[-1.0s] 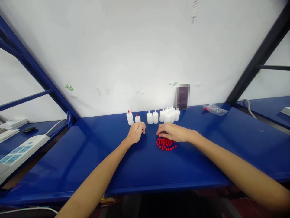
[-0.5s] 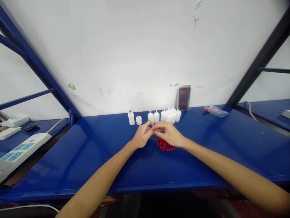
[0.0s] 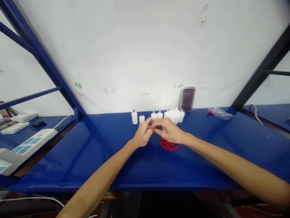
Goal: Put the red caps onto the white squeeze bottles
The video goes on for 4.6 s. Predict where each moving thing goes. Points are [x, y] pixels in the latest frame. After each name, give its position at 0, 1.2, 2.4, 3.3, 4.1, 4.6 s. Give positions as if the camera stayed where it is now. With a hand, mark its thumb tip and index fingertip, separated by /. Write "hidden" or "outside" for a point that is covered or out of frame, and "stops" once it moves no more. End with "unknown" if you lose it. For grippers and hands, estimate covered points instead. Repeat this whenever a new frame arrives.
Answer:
white squeeze bottle: [142, 119] [145, 120] [142, 126] [141, 116] stops
white squeeze bottle: [154, 116] hidden hidden hidden [154, 117] [155, 125]
small red cap: hidden [150, 117] hidden [141, 108] stops
left hand: [152, 131]/[155, 127] [141, 118]/[144, 118] [146, 124]/[146, 119] [148, 126]/[148, 131] [156, 116]/[154, 109] [156, 124]/[156, 121]
right hand: [153, 130]/[150, 133] [149, 120]/[148, 119] [146, 128]/[138, 123] [141, 109]/[140, 110] [180, 141]/[173, 134] [175, 142]/[169, 138]

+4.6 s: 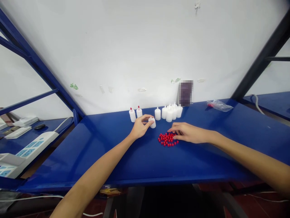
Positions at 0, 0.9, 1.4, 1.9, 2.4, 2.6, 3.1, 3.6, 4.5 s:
white squeeze bottle: [152, 122] [148, 125] [146, 127] [145, 123] [137, 124] [138, 123] stops
small red cap: hidden hidden [149, 120] [146, 116] [145, 114] [146, 113] hidden hidden [144, 113]
left hand: [154, 120]/[154, 118] [148, 122]/[152, 124] [149, 120]/[150, 131] [144, 117]/[149, 127] [137, 120]/[139, 126] [137, 118]/[140, 126] [141, 118]/[142, 128] [140, 116]/[141, 124] [138, 116]/[141, 125]
right hand: [173, 137]/[167, 134] [170, 129]/[169, 131] [149, 123]/[147, 124] [147, 118]/[147, 119] [146, 117]/[146, 118] [147, 114]/[147, 115] [143, 121]/[138, 116] [144, 119]/[140, 119] [146, 114]/[141, 111]

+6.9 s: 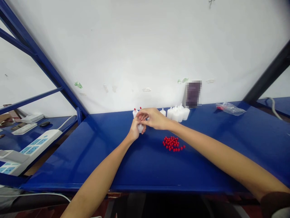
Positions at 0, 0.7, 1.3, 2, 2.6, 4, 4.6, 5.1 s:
white squeeze bottle: [140, 127] [141, 122] [150, 116] stops
left hand: [142, 120]/[147, 122] [140, 116]/[144, 115] [143, 119]/[147, 127] [150, 127]/[150, 136] [155, 125]/[156, 130] [153, 130]/[156, 125] [152, 104]/[151, 104] [153, 105]/[150, 106]
right hand: [141, 122]/[136, 118] [143, 117]/[143, 119] [150, 105]/[151, 107] [181, 141]/[169, 133] [174, 138]/[171, 139] [158, 133]/[155, 131] [178, 130]/[178, 130] [178, 130]/[178, 131]

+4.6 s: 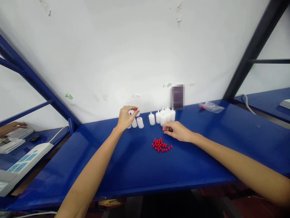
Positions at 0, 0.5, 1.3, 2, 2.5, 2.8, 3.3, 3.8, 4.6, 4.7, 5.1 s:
white squeeze bottle: [152, 119] [152, 119] [152, 118] [149, 133] [144, 135] [141, 136] [140, 135] [141, 135] [136, 135] [136, 135] [137, 132]
small red cap: hidden hidden hidden [156, 127] [140, 128] [139, 129] [142, 120] [144, 121] hidden hidden hidden
left hand: [139, 110]/[139, 110] [141, 111]/[138, 112] [154, 113]/[153, 111] [153, 129]/[151, 133] [146, 129]/[150, 132] [141, 128]/[146, 136] [138, 126]/[143, 131] [141, 129]/[144, 138] [138, 127]/[140, 135] [138, 128]/[139, 135] [134, 126]/[139, 131]
right hand: [165, 132]/[165, 133] [165, 132]/[164, 133] [166, 133]/[164, 132] [156, 130]/[156, 130] [143, 129]/[142, 130] [141, 130]/[140, 131] [143, 122]/[142, 122] [145, 123]/[144, 123] [136, 132]/[132, 128] [137, 132]/[134, 130] [146, 117]/[144, 117]

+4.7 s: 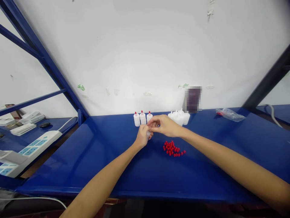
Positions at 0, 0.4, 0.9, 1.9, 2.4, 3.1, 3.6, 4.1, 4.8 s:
white squeeze bottle: [148, 133] [148, 130] [156, 125] [157, 125] [157, 125] hidden hidden [152, 123] [156, 123]
left hand: [151, 127]/[151, 134] [146, 124]/[150, 130] [148, 123]/[149, 132] [151, 125]/[153, 134] [155, 130]/[155, 138] [154, 129]/[154, 138] [152, 130]/[152, 137] [147, 122]/[151, 125] [145, 122]/[150, 129]
right hand: [150, 130]/[147, 128] [159, 116]/[157, 116] [157, 122]/[155, 121] [174, 143]/[171, 145] [167, 131]/[162, 133] [158, 132]/[155, 134] [155, 133]/[155, 134] [160, 122]/[156, 122] [159, 116]/[156, 118]

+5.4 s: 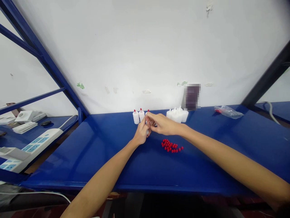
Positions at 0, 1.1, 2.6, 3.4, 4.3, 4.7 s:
white squeeze bottle: [148, 129] [155, 119] [146, 128] [154, 119] stops
left hand: [151, 123]/[152, 123] [145, 120]/[149, 126] [148, 126]/[148, 119] [147, 125]/[150, 124] [154, 129]/[156, 130] [161, 128]/[164, 125]
right hand: [152, 128]/[148, 125] [157, 113]/[152, 111] [150, 131]/[144, 125] [157, 107]/[153, 107] [157, 109]/[154, 107] [180, 136]/[179, 137]

